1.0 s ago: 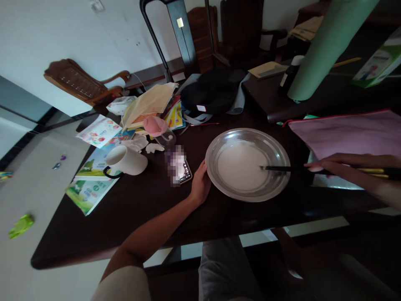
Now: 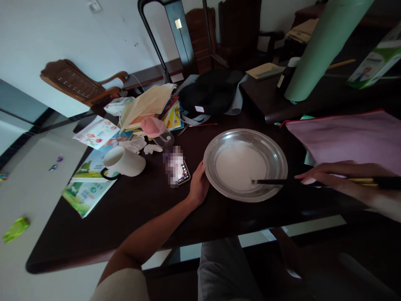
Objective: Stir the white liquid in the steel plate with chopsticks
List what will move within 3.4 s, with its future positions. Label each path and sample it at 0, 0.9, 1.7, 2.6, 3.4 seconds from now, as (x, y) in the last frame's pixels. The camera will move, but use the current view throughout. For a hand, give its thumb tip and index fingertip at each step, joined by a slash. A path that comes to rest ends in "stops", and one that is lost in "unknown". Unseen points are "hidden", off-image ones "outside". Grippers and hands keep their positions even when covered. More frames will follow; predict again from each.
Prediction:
right hand: (315, 177)/(301, 181) (312, 174)/(301, 176) (308, 171)/(297, 176) unknown

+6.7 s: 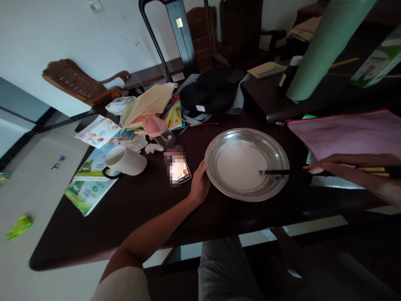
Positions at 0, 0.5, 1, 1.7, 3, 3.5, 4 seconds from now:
pair of black chopsticks with gold bands: (299, 171) (279, 167) (303, 182) (328, 180) (317, 164) (273, 169) (321, 182)

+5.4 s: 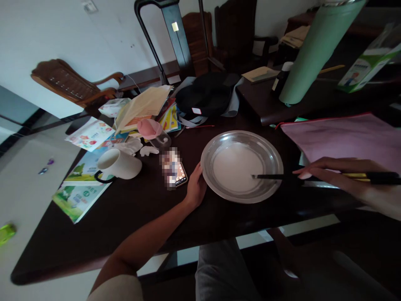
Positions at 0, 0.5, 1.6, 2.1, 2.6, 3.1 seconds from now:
pair of black chopsticks with gold bands: hidden (278, 163) (309, 184) (295, 165) (266, 177) (318, 186)

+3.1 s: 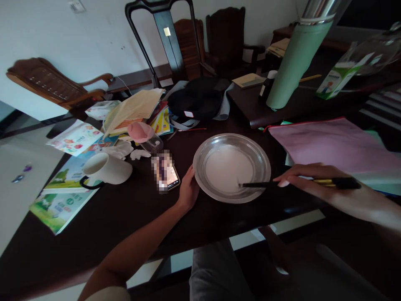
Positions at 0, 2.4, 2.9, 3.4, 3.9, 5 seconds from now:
pair of black chopsticks with gold bands: (299, 184) (291, 183) (283, 166) (253, 174) (294, 185) (254, 177)
left hand: (196, 167)/(202, 163) (172, 154)/(176, 148) (194, 162)/(201, 162) stops
right hand: (285, 177)/(277, 184) (283, 177)/(274, 184) (277, 162)/(270, 167) (253, 175)/(245, 175) (282, 181)/(273, 186) (252, 177)/(244, 178)

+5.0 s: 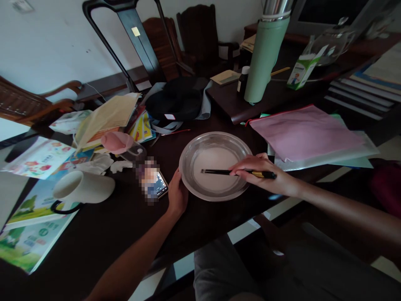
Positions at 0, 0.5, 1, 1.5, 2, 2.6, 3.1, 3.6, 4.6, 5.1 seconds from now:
pair of black chopsticks with gold bands: (239, 173) (282, 165) (238, 165) (278, 171) (244, 159) (242, 175) (276, 156) (239, 170) (239, 165) (277, 171)
right hand: (236, 173)/(230, 175) (269, 163)/(262, 169) (236, 167)/(229, 169) (267, 168)/(260, 175) (241, 160)/(234, 161) (239, 174)/(232, 176) (266, 153)/(260, 159) (236, 170)/(230, 173) (237, 166)/(230, 168) (264, 167)/(259, 174)

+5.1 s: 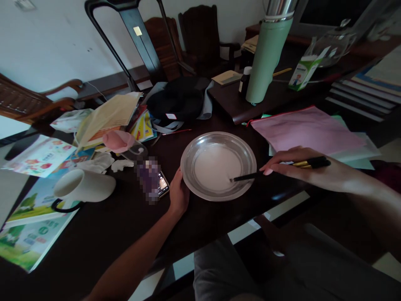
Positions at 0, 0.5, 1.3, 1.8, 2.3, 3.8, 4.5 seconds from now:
pair of black chopsticks with gold bands: (279, 171) (251, 157) (249, 156) (261, 173) (266, 156) (249, 158) (240, 170)
right hand: (267, 167)/(261, 174) (246, 157)/(241, 159) (244, 157)/(239, 159) (254, 171)/(248, 177) (257, 154)/(252, 159) (245, 158)/(239, 162) (238, 170)/(231, 172)

